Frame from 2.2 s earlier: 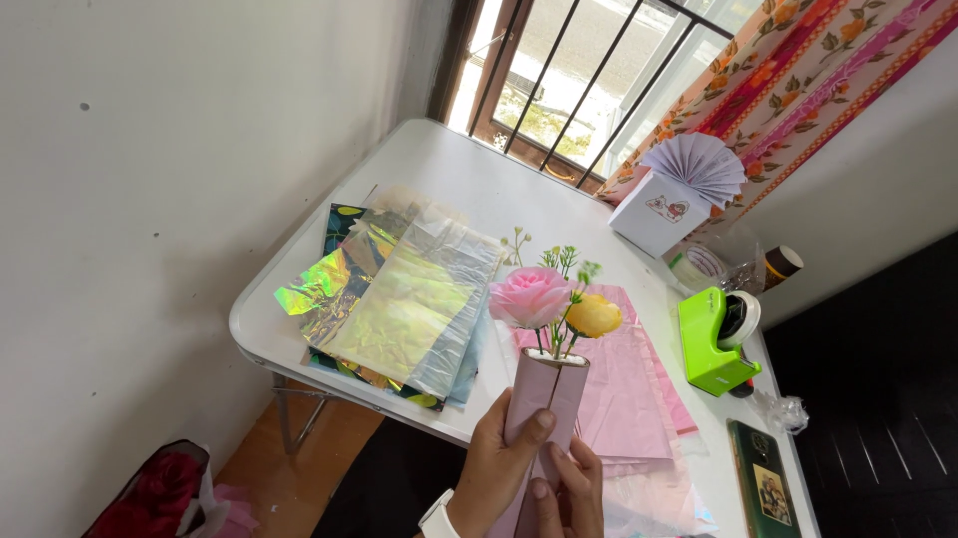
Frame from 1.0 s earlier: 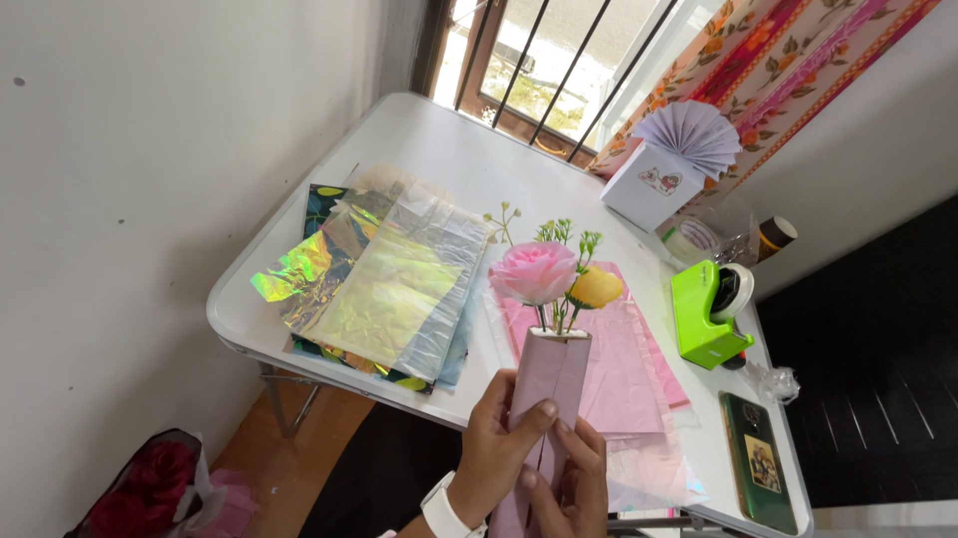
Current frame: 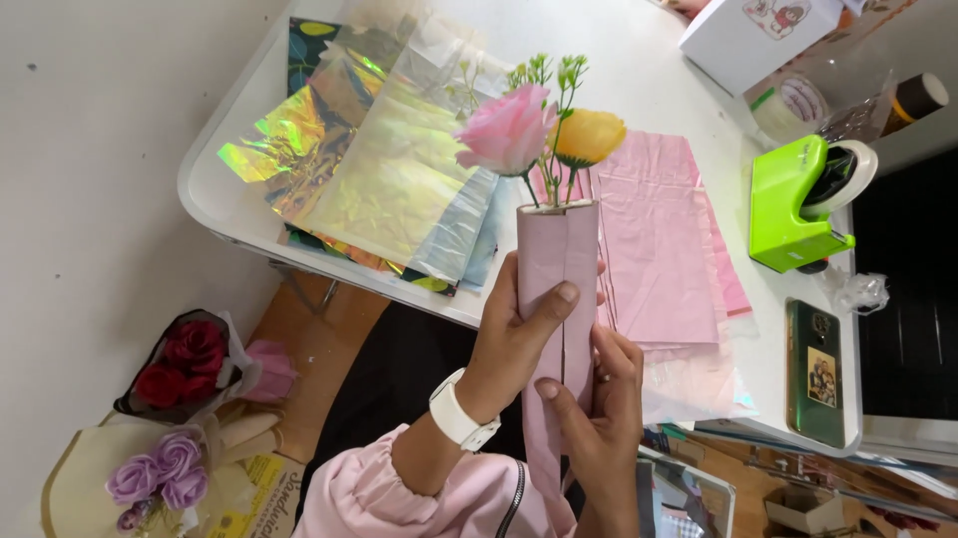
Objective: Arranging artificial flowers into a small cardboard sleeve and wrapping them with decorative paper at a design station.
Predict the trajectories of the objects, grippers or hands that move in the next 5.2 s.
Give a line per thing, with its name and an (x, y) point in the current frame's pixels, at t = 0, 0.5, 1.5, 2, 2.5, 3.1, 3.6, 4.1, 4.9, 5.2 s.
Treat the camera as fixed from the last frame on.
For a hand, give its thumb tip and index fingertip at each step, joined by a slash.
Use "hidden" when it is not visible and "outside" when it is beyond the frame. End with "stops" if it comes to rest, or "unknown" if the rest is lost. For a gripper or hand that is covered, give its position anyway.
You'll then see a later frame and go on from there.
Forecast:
artificial flower bouquet in pink-wrapped cardboard sleeve: (558, 260) (549, 256) (494, 244) (490, 241) (500, 248) (489, 242) (530, 251) (546, 256) (537, 257) (534, 261)
left hand: (573, 288)/(569, 255) (554, 299)/(549, 254) (525, 272)/(495, 220) (538, 281)/(499, 231) (547, 285)/(509, 238) (531, 279)/(494, 230) (563, 292)/(538, 245) (564, 297)/(552, 253) (537, 287)/(537, 246) (536, 293)/(530, 250)
right hand: (550, 383)/(598, 326) (553, 384)/(591, 324) (539, 432)/(572, 373) (544, 416)/(584, 369) (549, 396)/(580, 352) (568, 408)/(585, 382) (565, 413)/(612, 347) (567, 395)/(595, 348) (575, 411)/(589, 352) (580, 399)/(571, 387)

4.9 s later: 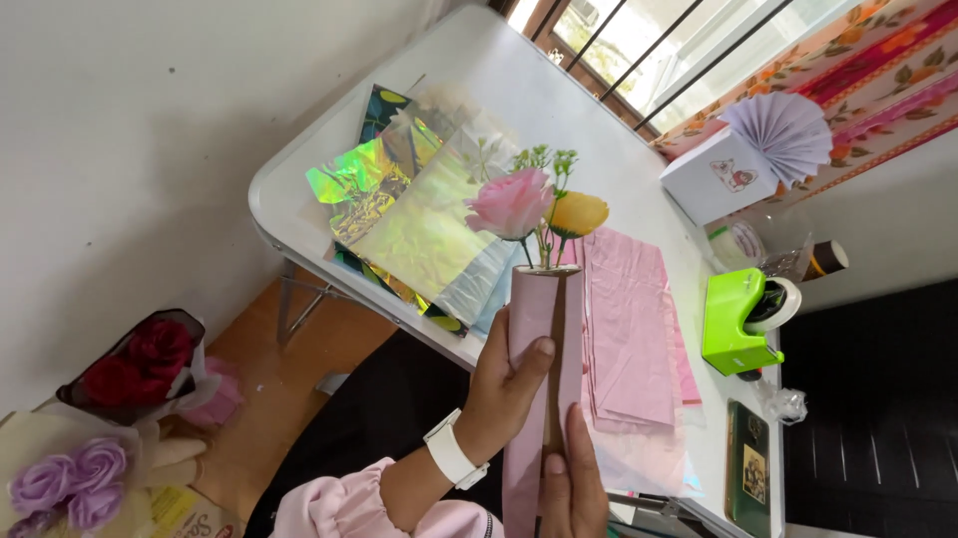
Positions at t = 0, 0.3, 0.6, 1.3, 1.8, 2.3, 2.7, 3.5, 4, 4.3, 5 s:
artificial flower bouquet in pink-wrapped cardboard sleeve: (545, 317) (540, 320) (541, 319) (553, 327) (552, 330) (541, 323) (519, 335) (485, 356) (493, 338) (512, 349) (540, 356)
left hand: (546, 340)/(546, 308) (544, 345)/(539, 310) (547, 347)/(543, 318) (559, 355)/(559, 333) (554, 349)/(563, 328) (563, 348)/(552, 314) (536, 374)/(521, 321) (501, 393)/(486, 334) (511, 376)/(495, 331) (525, 379)/(514, 332) (547, 396)/(541, 352)
right hand: (556, 460)/(573, 408) (558, 452)/(553, 439) (554, 445)/(549, 426) (562, 449)/(580, 411) (538, 450)/(560, 404) (529, 486)/(585, 423) (743, 495)/(742, 471) (790, 339)/(783, 346) (751, 358)/(745, 360) (763, 365)/(762, 369) (569, 386)/(568, 369)

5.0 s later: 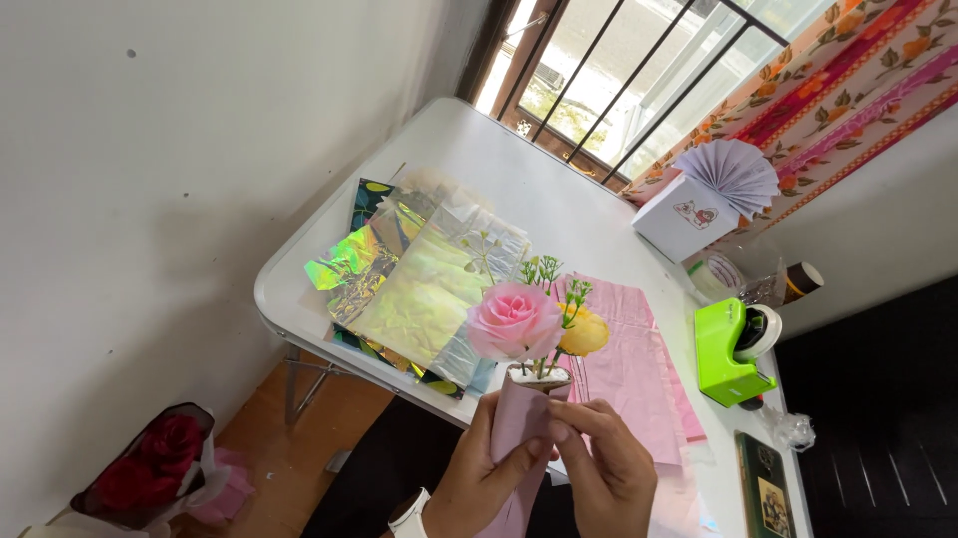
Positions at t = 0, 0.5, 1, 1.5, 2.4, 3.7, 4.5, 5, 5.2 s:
artificial flower bouquet in pink-wrapped cardboard sleeve: (527, 403) (541, 416) (550, 425) (537, 414) (531, 409) (538, 419) (538, 417) (537, 416) (512, 416)
left hand: (538, 441)/(530, 400) (547, 452)/(539, 408) (554, 463)/(545, 414) (544, 449)/(534, 411) (544, 445)/(529, 408) (553, 453)/(536, 408) (546, 449)/(534, 410) (546, 457)/(533, 415) (532, 453)/(515, 414)
right hand: (555, 429)/(552, 413) (587, 450)/(579, 444) (589, 439)/(607, 435) (574, 451)/(575, 433) (547, 418)/(576, 393) (564, 424)/(594, 402) (564, 415)/(585, 416) (583, 427)/(570, 390) (634, 427)/(657, 377)

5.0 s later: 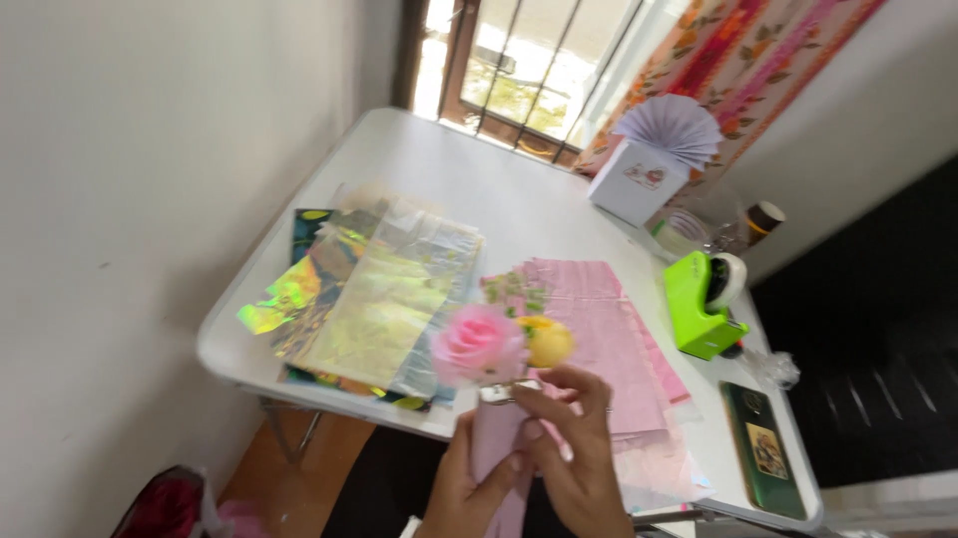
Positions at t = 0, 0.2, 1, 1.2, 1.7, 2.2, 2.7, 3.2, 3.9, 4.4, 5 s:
artificial flower bouquet in pink-wrapped cardboard sleeve: (500, 418) (482, 421) (442, 398) (438, 394) (448, 397) (459, 411) (476, 410) (474, 403) (486, 407) (486, 407) (481, 414)
left hand: (518, 456)/(503, 415) (507, 454)/(487, 418) (472, 424)/(439, 372) (469, 419)/(437, 367) (477, 428)/(448, 379) (486, 436)/(460, 390) (499, 444)/(481, 406) (491, 437)/(478, 410) (475, 449)/(482, 402) (484, 446)/(480, 404) (484, 447)/(477, 409)
right hand: (542, 421)/(524, 387) (585, 414)/(603, 358) (726, 310)/(727, 318) (739, 315)/(738, 323) (736, 335)/(740, 344) (732, 351)/(731, 356) (649, 426)/(650, 428) (497, 467)/(490, 437) (510, 469)/(523, 442) (506, 455)/(517, 440) (496, 453)/(509, 454)

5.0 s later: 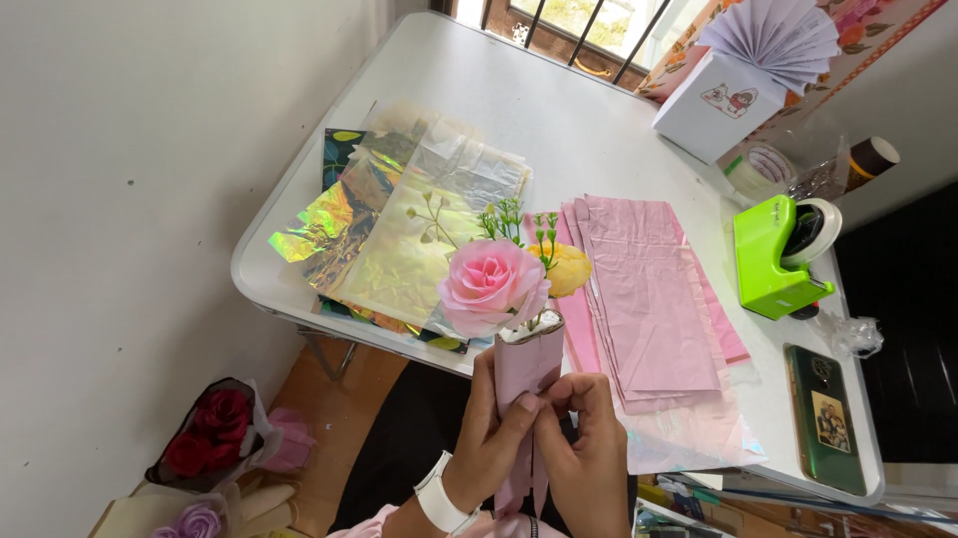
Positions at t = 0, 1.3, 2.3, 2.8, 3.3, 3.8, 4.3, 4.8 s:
artificial flower bouquet in pink-wrapped cardboard sleeve: (527, 359) (594, 347) (527, 314) (535, 307) (564, 294) (565, 284) (565, 281) (571, 289)
left hand: (530, 395)/(523, 354) (562, 424)/(575, 363) (541, 392)/(522, 332) (544, 388)/(529, 350) (568, 412)/(563, 378) (568, 408)/(563, 370) (571, 405)/(566, 364) (575, 414)/(568, 374)
right hand: (540, 400)/(554, 402) (618, 359)/(607, 343) (572, 449)/(561, 433) (554, 451)/(575, 413) (599, 432)/(620, 382) (808, 261)/(812, 272) (803, 290)/(801, 300) (656, 403)/(653, 400)

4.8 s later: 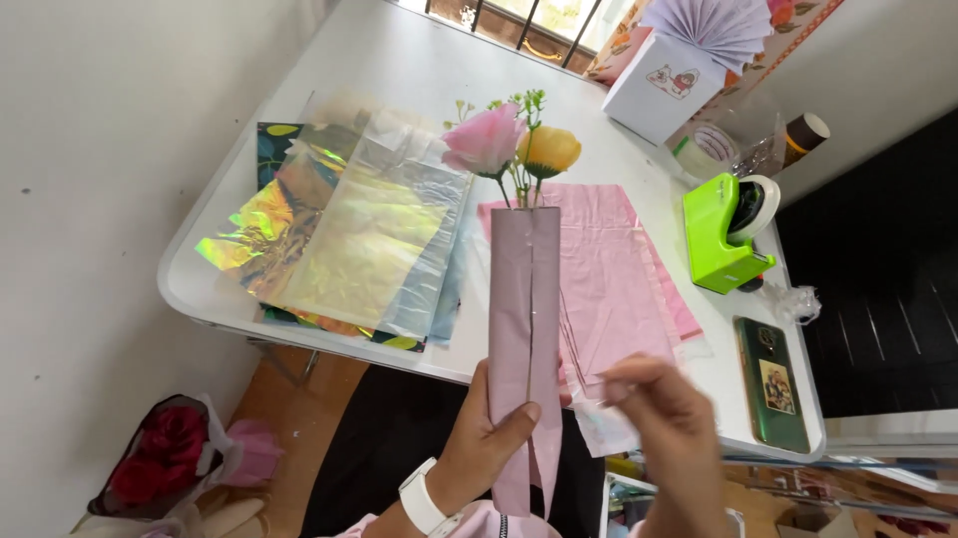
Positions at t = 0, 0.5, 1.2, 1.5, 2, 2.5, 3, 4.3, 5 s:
artificial flower bouquet in pink-wrapped cardboard sleeve: (525, 276) (524, 273) (526, 275) (518, 275) (523, 277) (527, 282) (532, 287) (540, 280) (546, 285)
right hand: (613, 384)/(610, 381) (533, 385)/(541, 358) (530, 379)/(556, 379) (553, 385)/(567, 385) (549, 387)/(559, 356) (551, 389)/(561, 363) (546, 401)/(572, 372) (548, 388)/(554, 384) (543, 377)/(555, 382)

